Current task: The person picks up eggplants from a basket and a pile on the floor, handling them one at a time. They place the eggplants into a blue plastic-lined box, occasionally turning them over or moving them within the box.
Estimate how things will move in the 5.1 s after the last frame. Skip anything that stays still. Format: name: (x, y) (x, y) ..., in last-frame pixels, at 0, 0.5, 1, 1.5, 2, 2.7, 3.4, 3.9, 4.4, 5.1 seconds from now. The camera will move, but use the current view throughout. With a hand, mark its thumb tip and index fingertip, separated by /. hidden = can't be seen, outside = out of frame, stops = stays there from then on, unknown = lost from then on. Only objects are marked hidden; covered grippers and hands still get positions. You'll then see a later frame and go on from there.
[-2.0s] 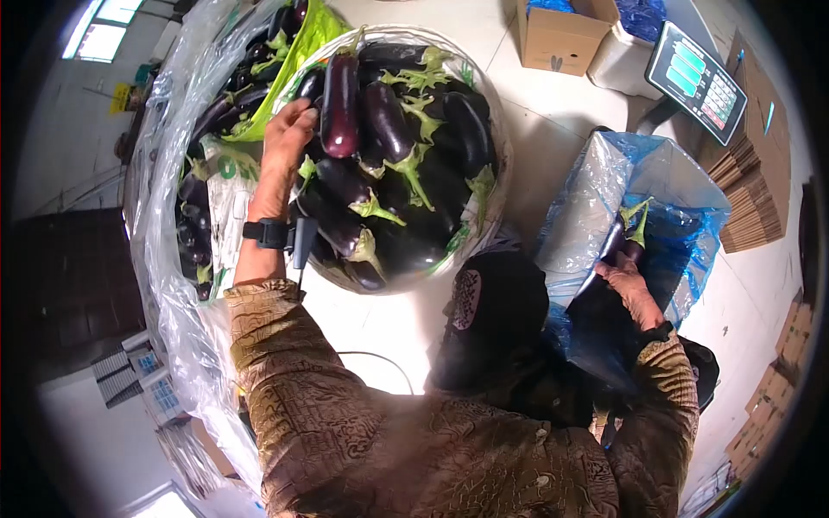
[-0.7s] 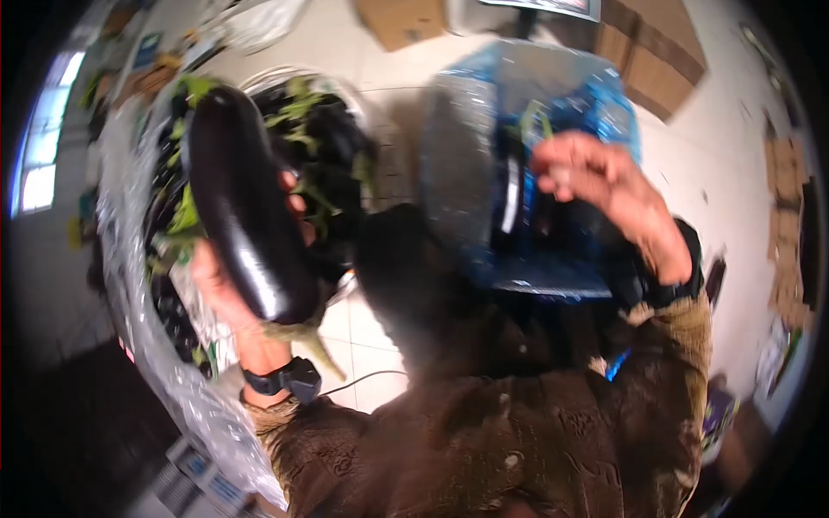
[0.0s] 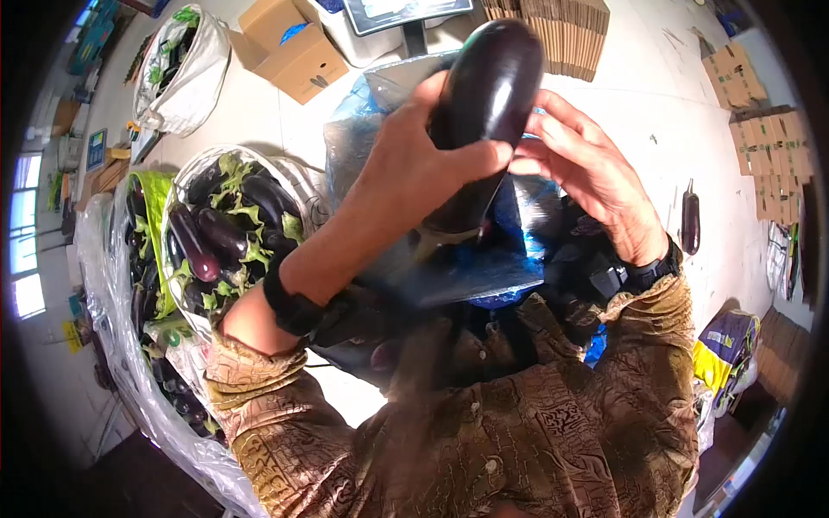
large dark eggplant with pale stem: (482, 123) (472, 172) (479, 168) (466, 154) (470, 172) (465, 170) (461, 167) stops
glossy dark eggplant with green cap: (247, 307) (247, 307) (247, 307) (247, 307) (247, 307) (247, 307) (247, 307) (243, 324) (206, 225) (229, 200)
left hand: (504, 158)/(470, 97) (483, 155)/(465, 154) (495, 173)/(449, 153) (489, 195)/(479, 188) (248, 302)/(241, 291) (281, 229)/(280, 202) (224, 314)/(201, 319) (225, 325)/(214, 321) (175, 249)/(180, 251) (232, 339)/(226, 335)
right hand: (545, 114)/(507, 99) (539, 107)/(523, 102) (486, 142)/(478, 126) (489, 191)/(460, 173) (492, 182)/(470, 179) (486, 176)/(465, 175) (482, 177)/(464, 174) (481, 177)/(465, 173) stops

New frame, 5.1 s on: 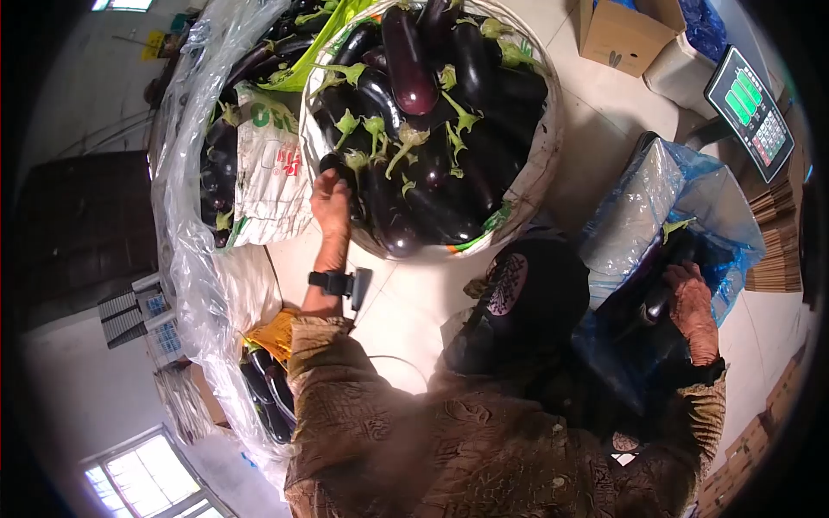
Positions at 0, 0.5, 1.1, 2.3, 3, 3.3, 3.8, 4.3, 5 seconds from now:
large dark eggplant with pale stem: (668, 275) (671, 276) (676, 281) (673, 280) (677, 284) (682, 299) (685, 283) (685, 283) hidden
large reddish-purple eggplant: (407, 61) (407, 61) (407, 61) (407, 61) (407, 61) (407, 61) (408, 57) (419, 69) (763, 372)
slim dark eggplant with long green stem: (337, 179) (340, 184) (286, 163) (680, 293) (647, 284) (639, 295) (639, 295) (639, 295) hidden
left hand: (340, 181)/(335, 171) (335, 168)/(320, 157) (278, 154)/(248, 137) (663, 311)/(704, 300) (621, 331)/(663, 292) (669, 329)/(697, 280) (418, 93)/(381, 78) (413, 64)/(418, 64) (749, 318)/(741, 323)
right hand: (673, 293)/(668, 276) (676, 301)/(670, 271) (667, 306)/(659, 289) (671, 295)/(671, 287) (677, 301)/(674, 280) (692, 300)/(695, 276) (672, 332)/(678, 301) (654, 358)/(661, 327) (760, 352)/(755, 303)

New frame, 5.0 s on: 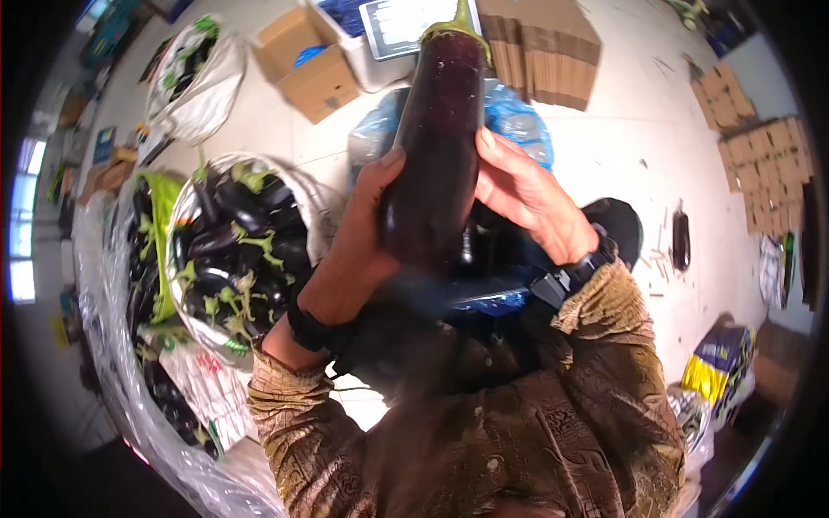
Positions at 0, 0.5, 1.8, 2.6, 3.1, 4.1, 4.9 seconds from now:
large reddish-purple eggplant: (435, 149) (514, 157) (474, 138) (470, 188) (455, 206) (444, 218) (447, 223)
left hand: (398, 153)/(444, 154) (478, 164)/(500, 171) (489, 193)/(470, 120) (451, 177)/(432, 149) (345, 163)/(355, 154) (434, 161)/(433, 141) (463, 175)/(441, 151)
right hand: (478, 137)/(438, 130) (538, 156)/(520, 144) (515, 125)/(487, 107) (471, 166)/(465, 149) (443, 214)/(465, 171) (417, 206)/(464, 183) (458, 218)/(475, 201)

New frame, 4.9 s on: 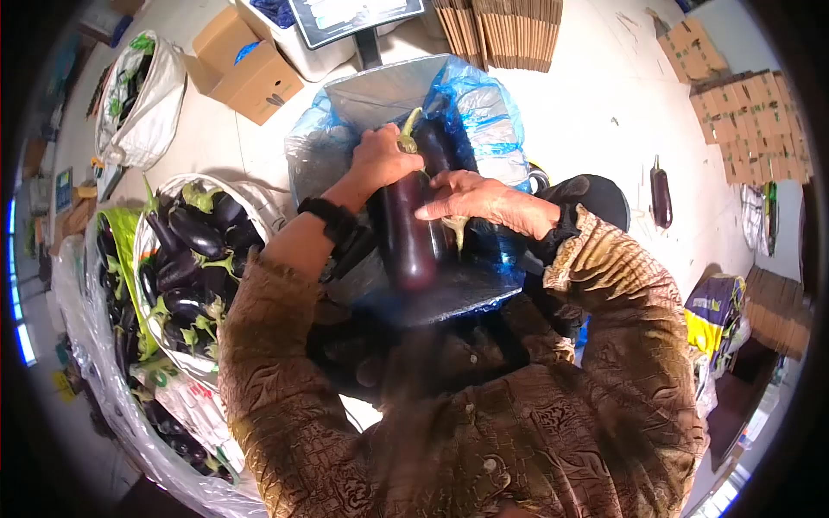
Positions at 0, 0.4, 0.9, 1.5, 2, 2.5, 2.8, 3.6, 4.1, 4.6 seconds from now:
large reddish-purple eggplant: (407, 218) (408, 218) (418, 196) (452, 154) (402, 166) (436, 168) (445, 172) (448, 171) (449, 168) (444, 160)
slim dark eggplant with long green stem: hidden hidden hidden (439, 219) (439, 219) (439, 219) (439, 219) (439, 219) (439, 219) (423, 225)
left hand: (418, 162)/(391, 138) (428, 156)/(395, 136) (412, 165)/(414, 123) (355, 71)/(373, 23) (360, 217)/(386, 205) (454, 253)/(421, 205) (447, 254)/(435, 217) (450, 266)/(440, 262) (426, 225)/(416, 222) (400, 178)/(407, 167)
right hand: (417, 215)/(435, 188) (448, 140)/(438, 133) (448, 108)/(430, 102) (453, 195)/(431, 125) (428, 182)/(403, 124) (465, 174)/(419, 142) (455, 185)/(431, 144) (456, 199)/(435, 134) (460, 198)/(433, 135) (464, 249)/(453, 247)

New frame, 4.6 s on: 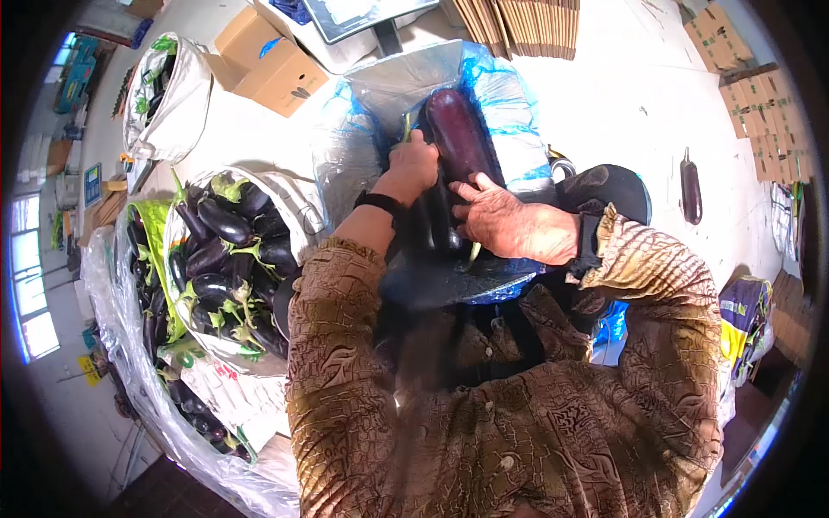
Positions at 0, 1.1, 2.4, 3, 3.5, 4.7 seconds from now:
large reddish-purple eggplant: (462, 149) (449, 160) (437, 161) (452, 163) (432, 168) (463, 185)
slim dark eggplant with long green stem: (438, 214) (408, 214) hidden (417, 213) stops
left hand: (421, 167)/(429, 156) (417, 158)/(413, 139) (444, 139)/(437, 120) (459, 133)/(445, 122) (440, 195)/(449, 144) (407, 120)/(408, 108)
right hand: (482, 238)/(472, 236) (446, 262)/(443, 255) (461, 185)/(463, 169) (484, 158)/(479, 126) (460, 219)/(428, 130) (430, 155)/(456, 147)

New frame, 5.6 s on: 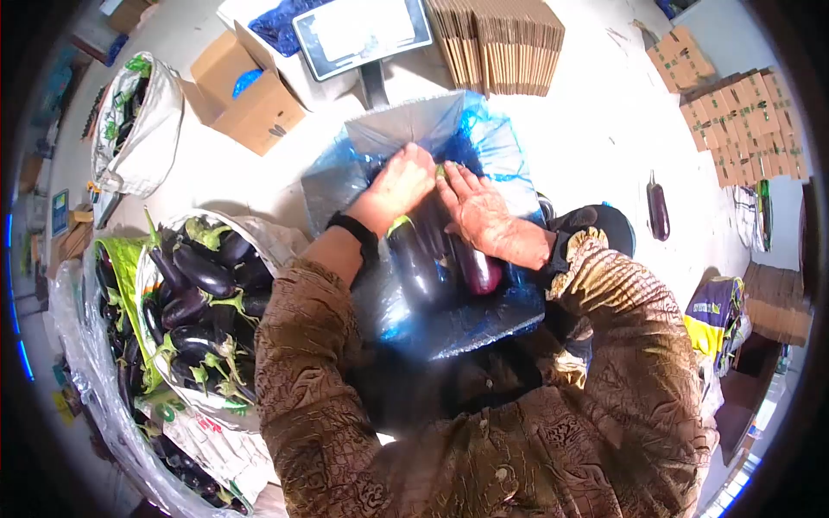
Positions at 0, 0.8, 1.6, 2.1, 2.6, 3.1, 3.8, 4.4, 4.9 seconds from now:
slim dark eggplant with long green stem: (414, 262) (414, 262) (414, 262) (411, 265) (413, 245) (453, 238) (192, 307) (232, 418) (225, 413)
left hand: (418, 178)/(418, 166) (373, 181)/(354, 128) (317, 202)/(311, 179) (311, 223)/(310, 189) (346, 232)/(345, 200) (464, 272)/(450, 212) (174, 317)/(182, 298) (219, 413)/(219, 418) (205, 326)/(194, 352)
right hand: (453, 227)/(442, 177) (526, 145)/(532, 125) (497, 161)/(488, 148) (401, 253)/(413, 224) (407, 215)/(413, 192) (472, 194)/(453, 181) (444, 226)/(446, 229) (435, 247)/(436, 249) (437, 266)/(436, 263)

